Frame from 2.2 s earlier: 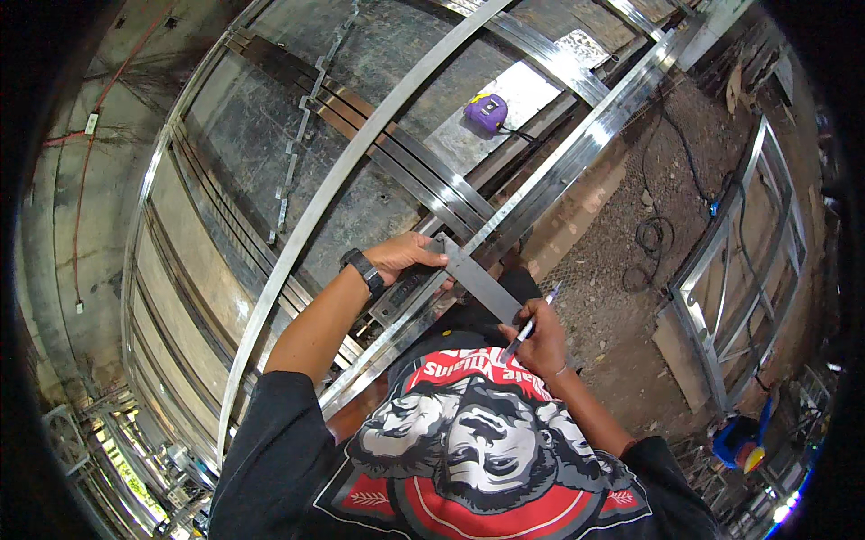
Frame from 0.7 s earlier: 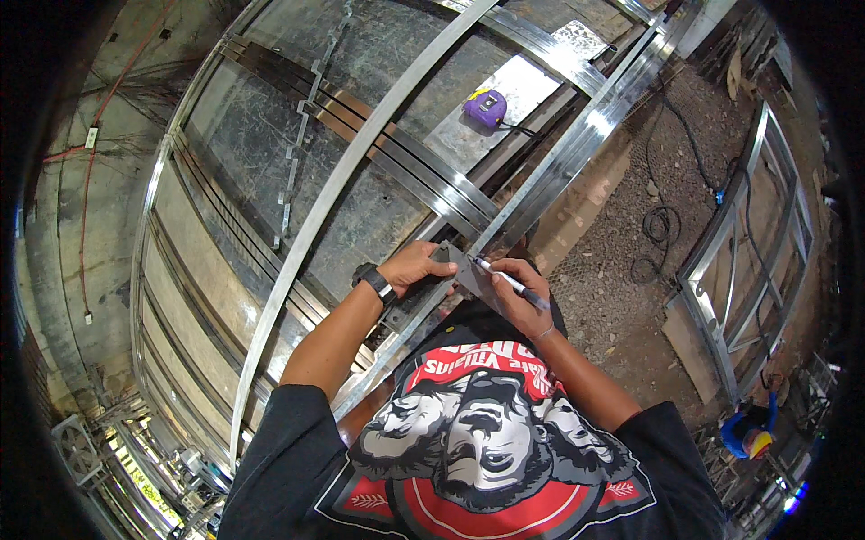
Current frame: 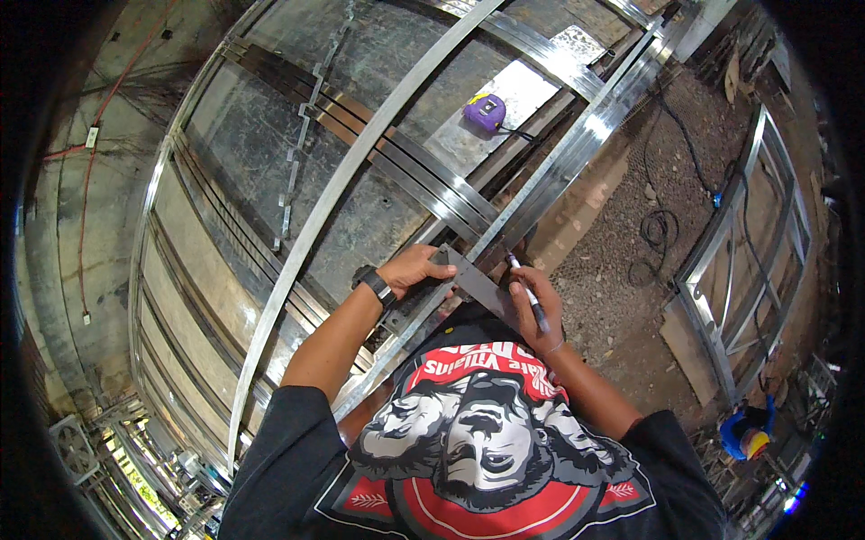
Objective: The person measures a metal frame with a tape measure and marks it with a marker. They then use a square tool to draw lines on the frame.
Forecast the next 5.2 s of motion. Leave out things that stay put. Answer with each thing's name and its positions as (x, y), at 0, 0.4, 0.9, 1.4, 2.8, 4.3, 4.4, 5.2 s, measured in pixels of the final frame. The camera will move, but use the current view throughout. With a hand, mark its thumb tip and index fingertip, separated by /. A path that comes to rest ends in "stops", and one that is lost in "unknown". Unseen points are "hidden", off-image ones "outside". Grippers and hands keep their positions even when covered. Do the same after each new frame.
right hand: (511, 289)/(515, 275) (510, 304)/(520, 286) (514, 302)/(525, 283) (518, 302)/(528, 282) (518, 288)/(519, 275) (522, 297)/(535, 272) stops

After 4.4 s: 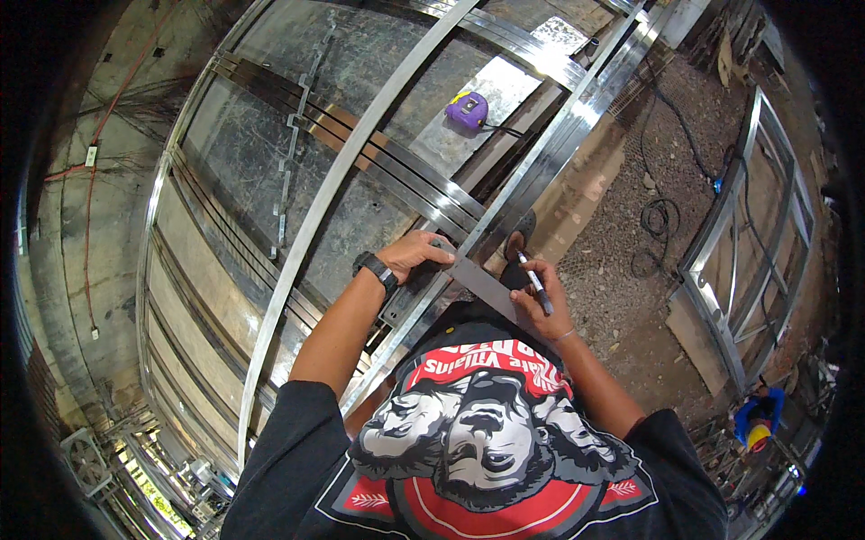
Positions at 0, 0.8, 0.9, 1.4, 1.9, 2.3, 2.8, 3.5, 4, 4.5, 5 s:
white marker pen: (535, 282) (534, 283) (534, 283) (537, 284) (524, 280) (510, 279) (506, 278) (531, 295) (541, 284) (544, 283) (514, 271)
right hand: (513, 295)/(526, 267) (513, 296)/(525, 270) (513, 296)/(525, 271) (516, 297)/(528, 272) (512, 273)/(509, 263) (494, 274)/(493, 262) (487, 275)/(486, 264) (516, 297)/(524, 280) (522, 286)/(534, 269) (526, 285)/(535, 269) (496, 266)/(495, 253)

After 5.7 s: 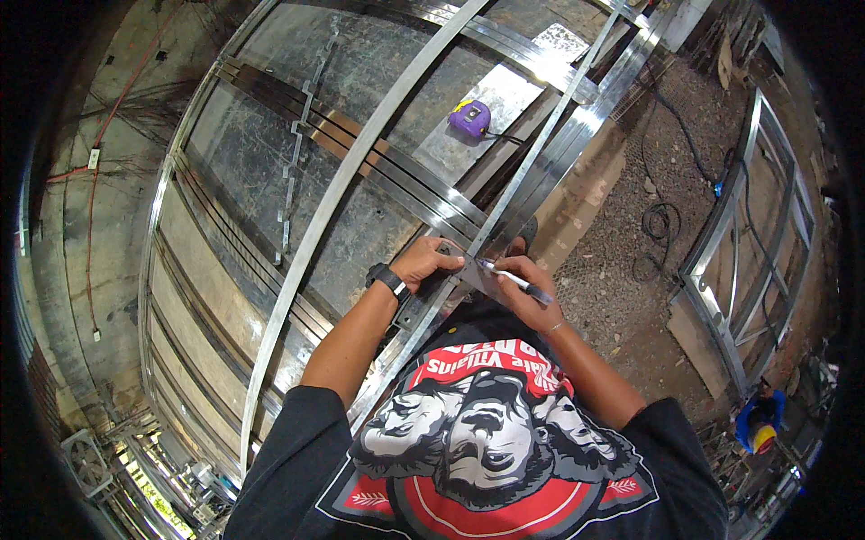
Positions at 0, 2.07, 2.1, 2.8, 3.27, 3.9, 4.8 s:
steel try square: (481, 281) (510, 257) (509, 256) (503, 261) (502, 261) (502, 257) (506, 254)
white marker pen: (518, 281) (565, 261) (564, 259) (535, 246) (534, 247) (540, 269) (538, 264)
long square steel tube: (497, 212) (502, 202) stops
left hand: (464, 262)/(462, 256) (481, 244)/(478, 234) (480, 243)/(477, 233) (478, 246)/(477, 237) (478, 250)/(477, 241) (475, 248)/(475, 233) (477, 242)/(477, 232)
right hand: (503, 278)/(500, 266) (539, 266)/(551, 247) (540, 263)/(552, 246) (515, 240)/(513, 234) (511, 241)/(510, 236) (518, 270)/(533, 247) (516, 274)/(529, 245)

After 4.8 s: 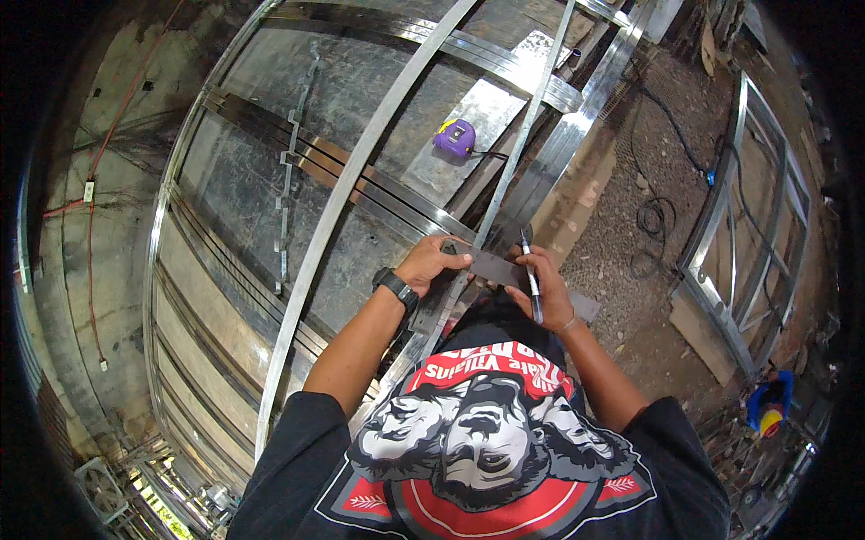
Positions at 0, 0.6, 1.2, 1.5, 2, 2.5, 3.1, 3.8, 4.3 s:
right hand: (511, 289)/(521, 260) (514, 291)/(525, 259) (515, 291)/(528, 259) (516, 292)/(529, 260) (526, 263)/(520, 251) (507, 261)/(500, 252) (523, 270)/(521, 256) (519, 289)/(529, 263) (520, 287)/(528, 261)

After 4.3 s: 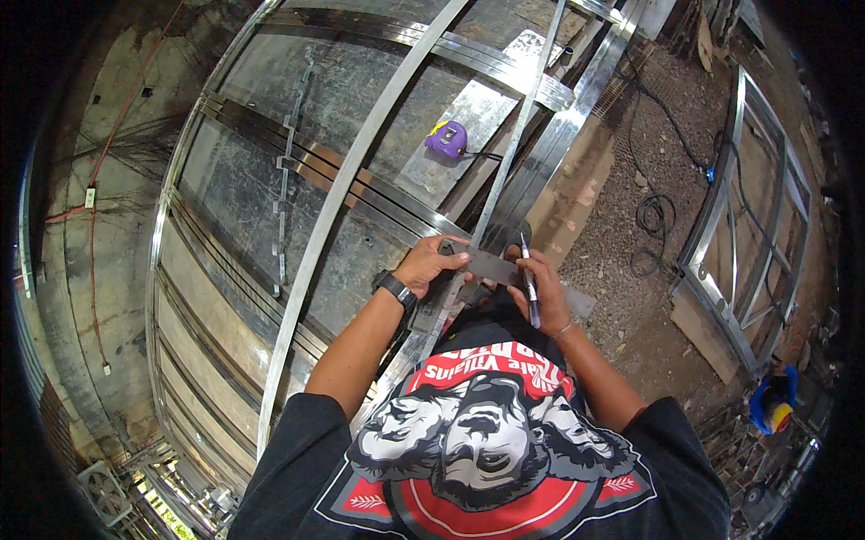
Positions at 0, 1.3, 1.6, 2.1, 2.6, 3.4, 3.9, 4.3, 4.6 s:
white marker pen: (528, 279) (527, 263) (537, 275) (529, 281) (533, 276) (533, 275) (532, 275) (549, 275) (538, 260)
right hand: (515, 287)/(522, 261) (507, 261)/(505, 254) (513, 277)/(526, 253) (512, 286)/(523, 261) (513, 285)/(526, 256) (515, 283)/(526, 256) (514, 284)/(525, 256) (524, 270)/(531, 248) (518, 255)/(515, 246)

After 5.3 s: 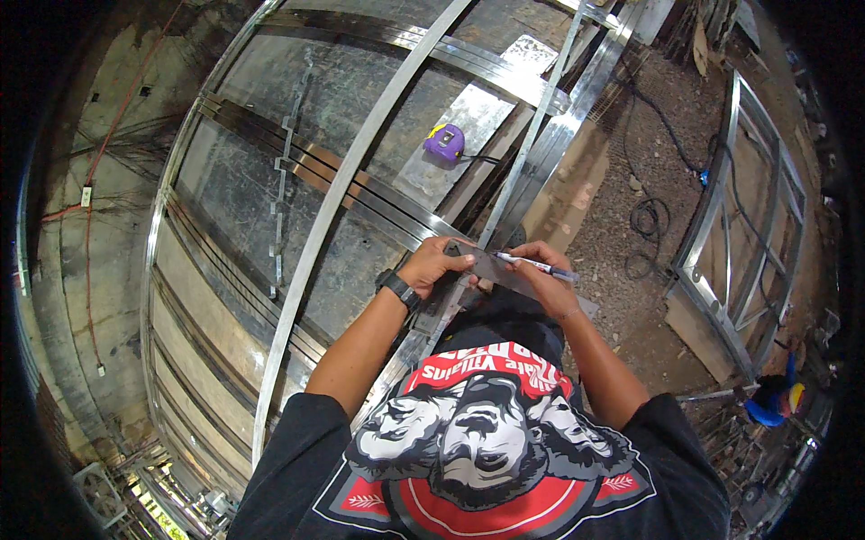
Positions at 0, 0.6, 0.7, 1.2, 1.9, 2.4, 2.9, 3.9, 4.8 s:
steel try square: (500, 273) (502, 265) (505, 260) (523, 217) (529, 183) (529, 180) (532, 181) (532, 180) (525, 183)
white marker pen: (534, 265) (531, 279) (533, 274) (559, 228) (566, 190) (566, 186) (566, 188) (577, 186) (561, 175)
long square steel tube: (496, 212) (494, 207) (495, 206) (507, 170) (516, 125) stops
left hand: (473, 260)/(474, 251) (472, 257)/(478, 240) (472, 253)/(480, 234) (490, 211)/(490, 199) (498, 173)/(496, 168) stops
right hand: (516, 261)/(513, 253) (517, 287)/(526, 259) (520, 281)/(528, 252) (544, 240)/(551, 205) (554, 207)/(556, 168) (552, 204)/(556, 164) (554, 205)/(556, 164) (554, 194)/(560, 165) (539, 167)/(535, 164)

